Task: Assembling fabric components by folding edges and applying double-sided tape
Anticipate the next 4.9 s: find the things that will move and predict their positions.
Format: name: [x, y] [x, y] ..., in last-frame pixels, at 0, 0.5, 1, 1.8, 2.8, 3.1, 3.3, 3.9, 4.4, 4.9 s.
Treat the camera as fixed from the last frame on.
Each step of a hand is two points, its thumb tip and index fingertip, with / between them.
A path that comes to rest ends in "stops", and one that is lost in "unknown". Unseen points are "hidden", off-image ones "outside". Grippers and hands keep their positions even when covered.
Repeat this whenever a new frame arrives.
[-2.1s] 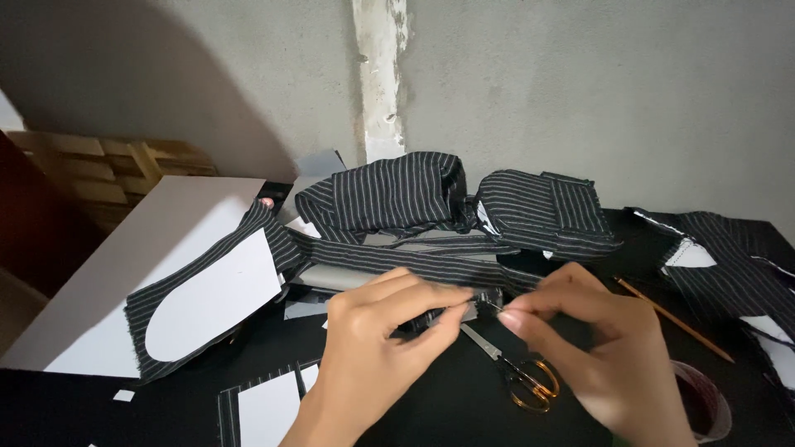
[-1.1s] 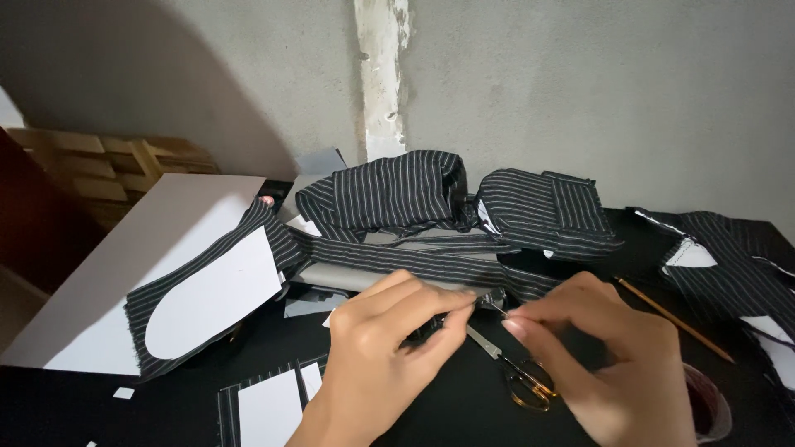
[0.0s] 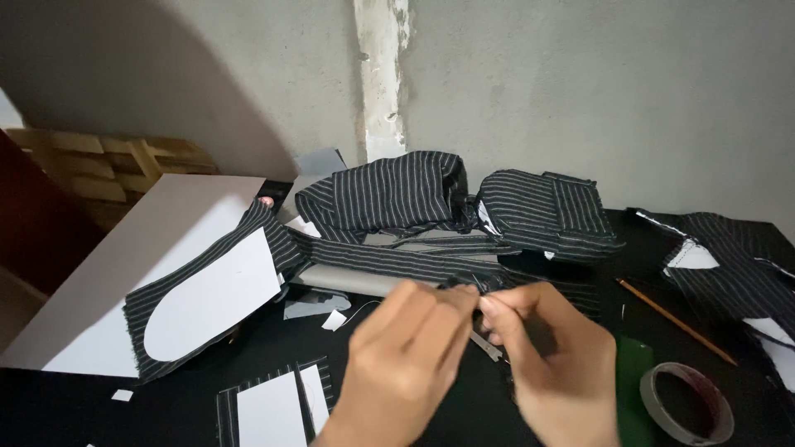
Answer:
small pinstriped fabric piece with white backing: [472, 287] [497, 296] [503, 331] [487, 377] [480, 332] [472, 334] [487, 323] [483, 312] [484, 317] [485, 319]
sewing needle with thread: [479, 292] [494, 293] [508, 300] [557, 253] hidden hidden hidden [516, 276] [489, 283] [487, 288]
left hand: [475, 301]/[468, 307] [482, 309]/[484, 308] [493, 327]/[496, 328] [502, 342]/[503, 336] [480, 308]/[483, 303] [471, 289]/[490, 272] [490, 308]/[495, 266] [460, 276]/[463, 266] [472, 289]/[472, 274] [474, 291]/[467, 280]
right hand: [493, 303]/[488, 317] [486, 314]/[509, 327] [511, 310]/[523, 330] [575, 251]/[593, 271] [541, 272]/[534, 272] [526, 280]/[510, 278] [532, 267]/[520, 267] [528, 280]/[515, 279] [501, 297]/[493, 297] [503, 302]/[494, 312]

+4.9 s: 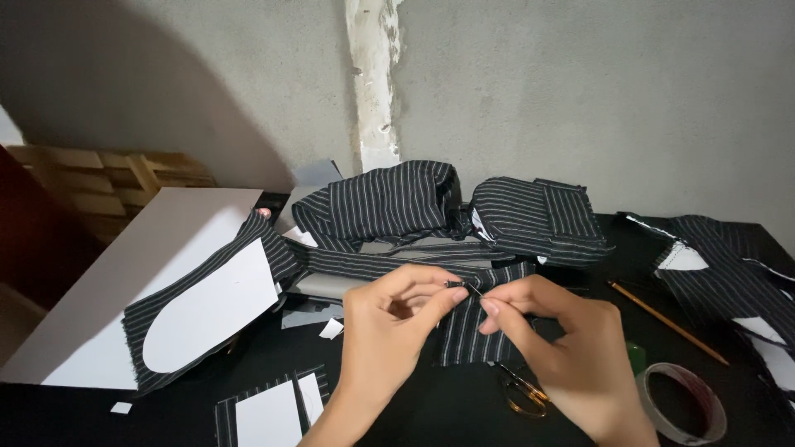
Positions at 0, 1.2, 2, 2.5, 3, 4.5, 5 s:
small pinstriped fabric piece with white backing: [475, 320] [480, 324] [486, 325] [486, 331] [491, 321] [495, 357] [497, 371]
sewing needle with thread: [476, 291] [481, 298] [490, 286] [479, 301] [481, 304] [496, 293] [523, 278]
left hand: [463, 294]/[456, 283] [467, 294]/[472, 283] [466, 293]/[463, 286] [466, 296]/[466, 295] [469, 301]/[475, 307] [479, 317]/[491, 314] [488, 319]/[484, 318]
right hand: [491, 304]/[483, 313] [501, 309]/[491, 325] [505, 292]/[492, 295] [493, 310]/[484, 330] [496, 311]/[486, 340] [496, 309]/[495, 327] [531, 253]/[528, 268]

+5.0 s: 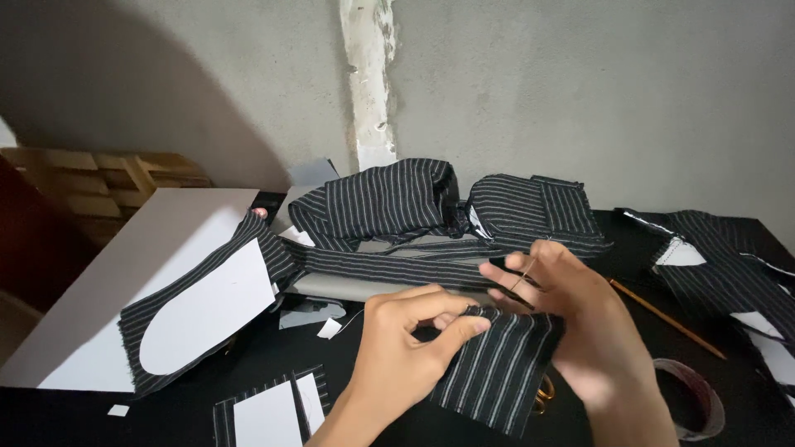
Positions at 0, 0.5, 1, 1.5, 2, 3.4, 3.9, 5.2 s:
small pinstriped fabric piece with white backing: [496, 370] [501, 376] [498, 369] [462, 297] [476, 311] [468, 305] [470, 321] [471, 287]
sewing needle with thread: [522, 276] [552, 260] [565, 261] [516, 292] hidden hidden [491, 307] [473, 295]
left hand: [486, 317]/[483, 317] [488, 326]/[481, 327] [484, 312]/[459, 331] [468, 288]/[460, 288] [459, 283]/[466, 281] [453, 289]/[454, 284] [471, 310]/[469, 305] [461, 301]/[451, 313]
right hand: [529, 251]/[527, 265] [583, 246]/[557, 242] [590, 229]/[579, 248] [531, 272]/[532, 267] [544, 284]/[531, 277] [537, 281]/[519, 270] [512, 313]/[512, 315] [499, 304]/[484, 321]

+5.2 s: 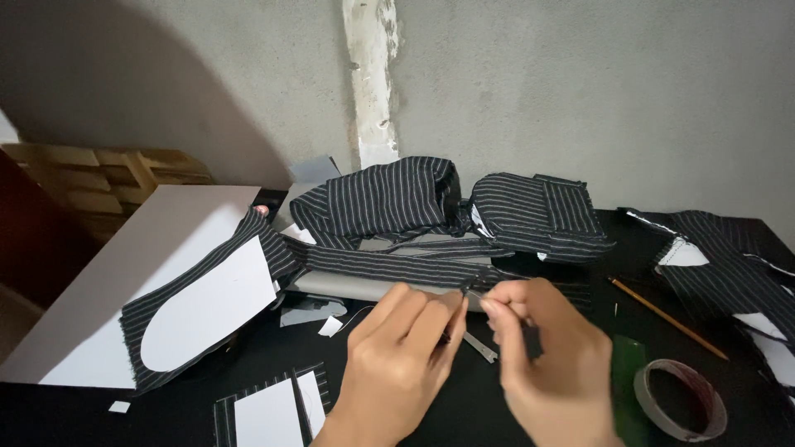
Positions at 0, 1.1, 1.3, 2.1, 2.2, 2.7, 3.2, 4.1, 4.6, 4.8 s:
small pinstriped fabric piece with white backing: [475, 286] [466, 305] [466, 309] [480, 324] [490, 336] [489, 339] [498, 370] [485, 308] [487, 314] [493, 323]
sewing needle with thread: [476, 293] [482, 305] [472, 299] [484, 288] [496, 295] [502, 308] [522, 281] hidden hidden hidden
left hand: [464, 299]/[454, 311] [458, 292]/[453, 290] [461, 295]/[458, 293] [479, 311]/[479, 313] [491, 321]/[487, 323] [495, 323]/[490, 320] [512, 338]/[507, 338] [474, 292]/[463, 252] [465, 291]/[471, 276] [476, 295]/[479, 281]
right hand: [502, 303]/[487, 319] [482, 337]/[482, 312] [481, 338]/[487, 322] [516, 312]/[525, 279] [527, 277]/[502, 281] [505, 291]/[515, 312] [530, 257]/[548, 257] [533, 261]/[526, 257] [554, 261]/[539, 257] [547, 260]/[534, 258]

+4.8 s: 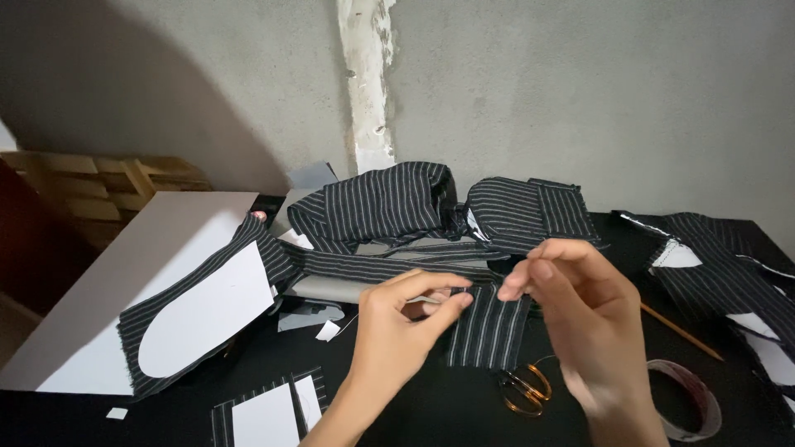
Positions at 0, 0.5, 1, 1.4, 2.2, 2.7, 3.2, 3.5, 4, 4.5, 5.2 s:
small pinstriped fabric piece with white backing: [486, 325] [467, 301] [471, 318] [466, 317] [462, 322] [467, 322] [468, 336] [470, 339] [470, 341] [472, 339] [462, 333]
sewing needle with thread: hidden hidden [474, 304] [467, 290] [481, 286] [474, 294] [471, 313] [471, 315] [472, 311] [472, 309] [460, 308]
left hand: [469, 298]/[472, 284] [439, 283]/[429, 287] [460, 293]/[468, 269] [459, 289]/[464, 277] [457, 287]/[454, 257] [457, 289]/[459, 287] [462, 295]/[464, 298] [463, 295]/[465, 300] [463, 295]/[466, 300] [459, 293]/[461, 303] [451, 286]/[453, 291]
right hand: [536, 263]/[524, 261] [485, 295]/[481, 297] [476, 307]/[474, 328] [478, 307]/[476, 324] [491, 296]/[498, 333] [486, 309]/[483, 340] [479, 311]/[478, 345] [479, 315]/[478, 345] [482, 315]/[484, 346] [482, 304]/[478, 332] [464, 328]/[465, 329]

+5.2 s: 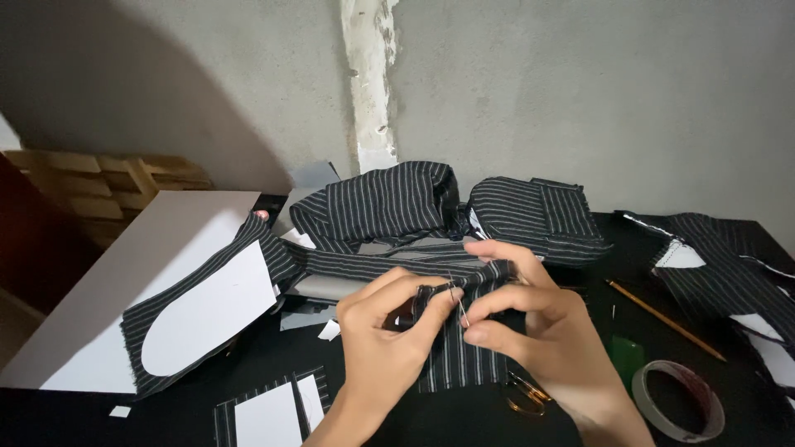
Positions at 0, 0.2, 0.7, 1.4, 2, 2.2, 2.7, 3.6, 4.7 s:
small pinstriped fabric piece with white backing: [463, 333] [463, 335] [479, 357] [490, 382] [478, 328] [474, 327] [460, 319] [472, 314] [467, 339]
sewing needle with thread: [461, 308] [462, 305] [481, 303] [536, 267] [535, 282] hidden hidden hidden [489, 316]
left hand: [452, 286]/[453, 291] [453, 288]/[454, 294] [483, 316]/[485, 315] [498, 336]/[482, 344] [477, 303]/[453, 251] [454, 287]/[455, 334] [438, 276]/[445, 257] [451, 292]/[457, 293] [461, 310]/[461, 306]
right hand: [465, 328]/[466, 329] [470, 320]/[484, 318] [506, 284]/[466, 296] [545, 251]/[545, 273] [532, 300]/[528, 307] [520, 303]/[515, 318] [507, 313]/[492, 313] [485, 301]/[478, 300] [503, 326]/[497, 335]

